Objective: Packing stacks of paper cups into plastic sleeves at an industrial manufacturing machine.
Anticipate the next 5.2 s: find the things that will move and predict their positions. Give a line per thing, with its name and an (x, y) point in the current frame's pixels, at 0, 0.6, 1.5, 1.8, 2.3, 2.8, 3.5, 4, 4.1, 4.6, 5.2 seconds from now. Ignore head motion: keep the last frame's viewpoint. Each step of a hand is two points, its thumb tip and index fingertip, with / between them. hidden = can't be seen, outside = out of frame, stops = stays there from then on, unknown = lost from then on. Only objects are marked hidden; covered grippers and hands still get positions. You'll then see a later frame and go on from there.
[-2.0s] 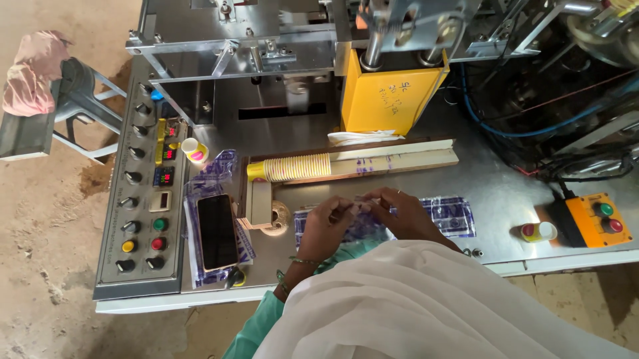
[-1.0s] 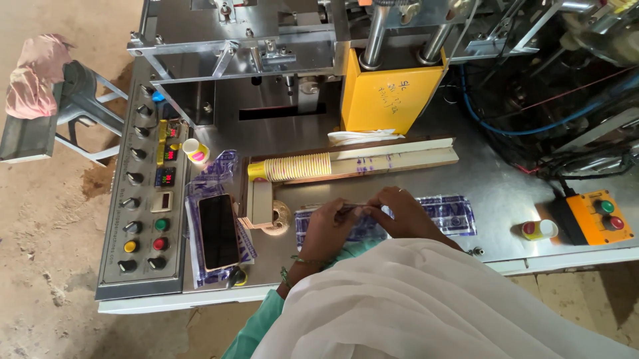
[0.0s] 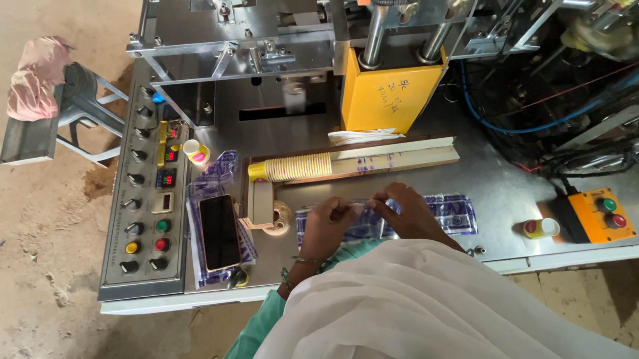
clear plastic sleeve with purple print: (363, 221) (366, 217) (368, 218) (369, 218) (381, 196) (346, 195) (354, 195) (356, 204) stops
left hand: (358, 211)/(352, 210) (353, 215)/(349, 216) (373, 214)/(358, 218) (365, 208)/(366, 198) (342, 193)/(342, 195) (326, 187)/(325, 190) (355, 199)/(353, 193) (350, 213)/(353, 206) (354, 214)/(352, 206) (339, 222)/(341, 205) (346, 219)/(340, 202)
right hand: (371, 206)/(376, 202) (376, 198)/(377, 195) (378, 203)/(383, 200) (379, 200)/(384, 201) (366, 218)/(372, 217) (370, 218)/(378, 218) (368, 208)/(368, 197) (374, 211)/(377, 205) (375, 213)/(377, 206) (382, 222)/(382, 214) (382, 220)/(382, 215)

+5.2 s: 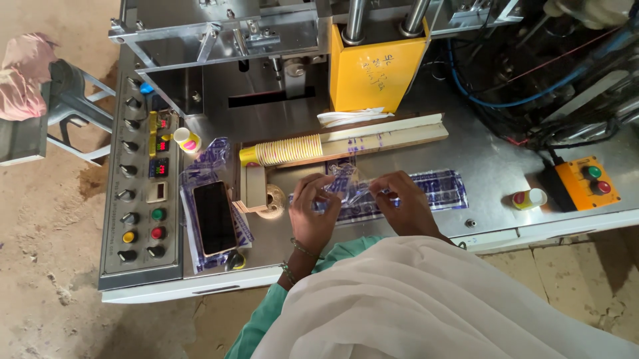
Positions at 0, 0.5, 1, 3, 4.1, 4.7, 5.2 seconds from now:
left hand: (339, 195)/(332, 179) (335, 190)/(336, 173) (330, 189)/(332, 171) (327, 195)/(323, 188) (334, 195)/(335, 190) (339, 193)/(343, 187) (341, 185)/(347, 176)
right hand: (375, 194)/(374, 189) (375, 186)/(375, 180) (369, 182)/(369, 177) outside (403, 136)/(405, 125) (390, 147)/(392, 128) (393, 139)/(395, 121)

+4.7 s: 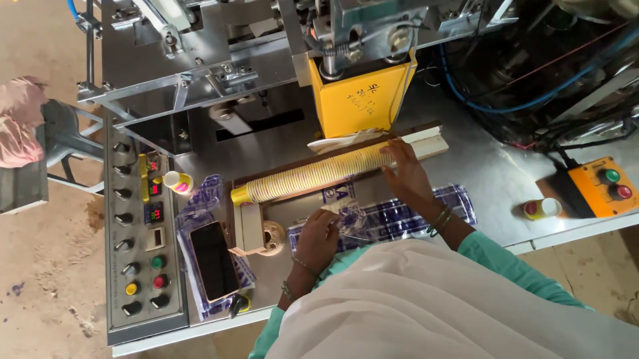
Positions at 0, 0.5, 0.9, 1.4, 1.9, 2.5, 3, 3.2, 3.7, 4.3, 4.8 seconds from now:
clear plastic sleeve with purple print: (343, 207) (345, 203) (354, 197) (357, 200) (356, 201) (357, 201) (335, 209) (316, 217) (308, 214) (311, 202) (316, 173)
stack of yellow paper cups: (288, 182) (288, 182) (288, 182) (288, 182) (288, 182) (288, 182) (288, 182) (292, 179) (320, 201) (355, 237) (355, 253)
stack of yellow paper cups: (367, 159) (370, 157) (375, 154) (379, 152) (379, 151) (382, 150) (413, 141) (411, 148) stops
left hand: (336, 226)/(339, 219) (336, 218)/(341, 209) (346, 205)/(347, 204) (346, 203)/(346, 207) (344, 205)/(346, 210) (343, 205)/(345, 208) (313, 197)/(309, 197) (281, 200)/(276, 202) (290, 202)/(292, 196) (286, 165)/(280, 163) (294, 183)/(294, 172)
right hand: (384, 170)/(384, 151) (386, 162)/(386, 143) (361, 177)/(360, 149) (357, 176)/(356, 147) (355, 176)/(356, 147) (359, 172)/(362, 145) (372, 166)/(375, 142) (341, 182)/(332, 152) (348, 230)/(337, 181) (349, 240)/(326, 163) (340, 251)/(325, 201)

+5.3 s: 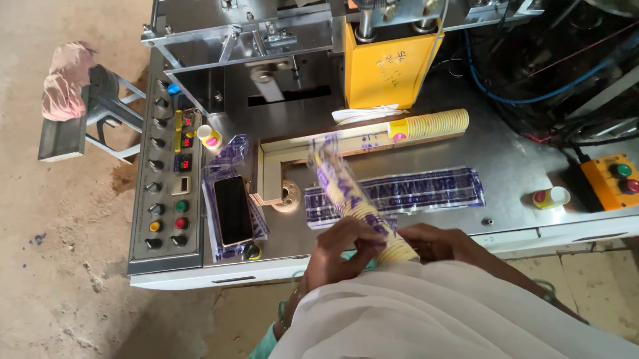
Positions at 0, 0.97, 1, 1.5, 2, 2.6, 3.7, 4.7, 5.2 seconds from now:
clear plastic sleeve with purple print: (349, 197) (359, 199) (357, 201) (363, 196) (427, 213) (344, 183) (342, 198) (361, 204) (373, 200)
stack of yellow paper cups: (365, 215) (361, 209) (359, 210) (365, 202) (442, 219) (347, 180) (348, 206) (366, 210) (375, 206)
left hand: (376, 242)/(377, 233) (384, 215)/(368, 169) (382, 211)/(370, 168) (380, 198)/(358, 171) (326, 177)/(338, 168) (342, 189)/(337, 183) (339, 199)/(337, 176) (358, 204)/(355, 185) (368, 201)/(375, 176)
right hand: (413, 257)/(390, 231) (384, 204)/(400, 228) (383, 209)/(399, 232) (420, 188)/(410, 203) (375, 167)/(364, 173) (368, 190)/(368, 189) (364, 204)/(363, 194) (375, 187)/(372, 179) (396, 164)/(396, 156)

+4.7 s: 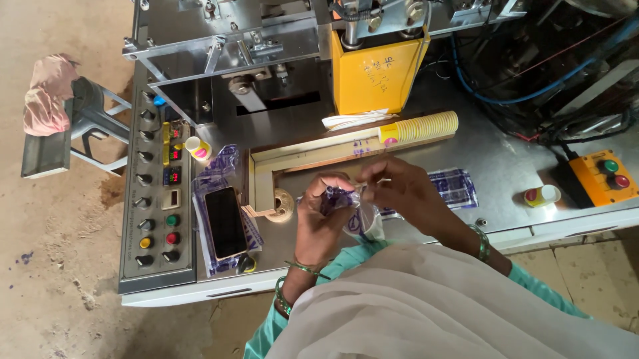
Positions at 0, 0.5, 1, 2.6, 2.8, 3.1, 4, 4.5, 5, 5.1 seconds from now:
clear plastic sleeve with purple print: (355, 207) (368, 203) (383, 185) outside hidden hidden hidden hidden hidden hidden
stack of yellow paper cups: (361, 214) (370, 210) (382, 188) outside hidden hidden hidden hidden hidden hidden
stack of yellow paper cups: (418, 129) (418, 129) (415, 129) (282, 154) stops
left hand: (353, 208)/(349, 189) (363, 204)/(369, 180) (369, 236)/(350, 217) outside outside (260, 233)/(255, 223) (343, 222)/(336, 206) (337, 214)/(335, 209) (338, 209)/(335, 204) (332, 205)/(330, 198)
right hand: (370, 190)/(366, 183) (389, 167)/(390, 159) (453, 111)/(450, 108) unknown

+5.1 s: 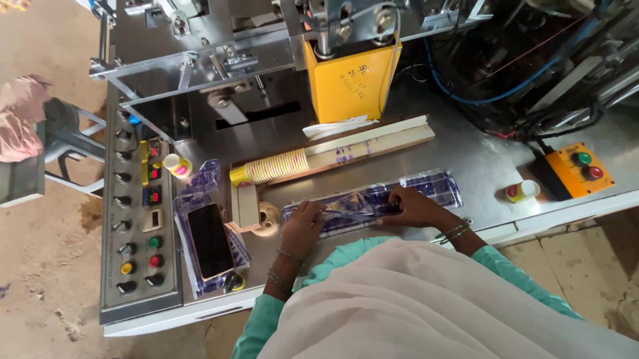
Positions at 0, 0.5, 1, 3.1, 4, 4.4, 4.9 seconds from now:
clear plastic sleeve with purple print: (369, 202) (366, 207) (367, 208) (635, 224) (359, 222) (354, 222) (358, 225)
left hand: (326, 218)/(324, 211) (308, 227)/(309, 226) (317, 229)/(308, 224) (357, 226)/(346, 194) (343, 224)/(329, 233) (358, 229)/(345, 235) (354, 226)/(345, 229)
right hand: (381, 225)/(393, 203) (385, 211)/(396, 205) (387, 209)/(397, 205) (637, 199)/(629, 194) (361, 199)/(356, 187) (361, 208)/(357, 193) (357, 204)/(359, 195)

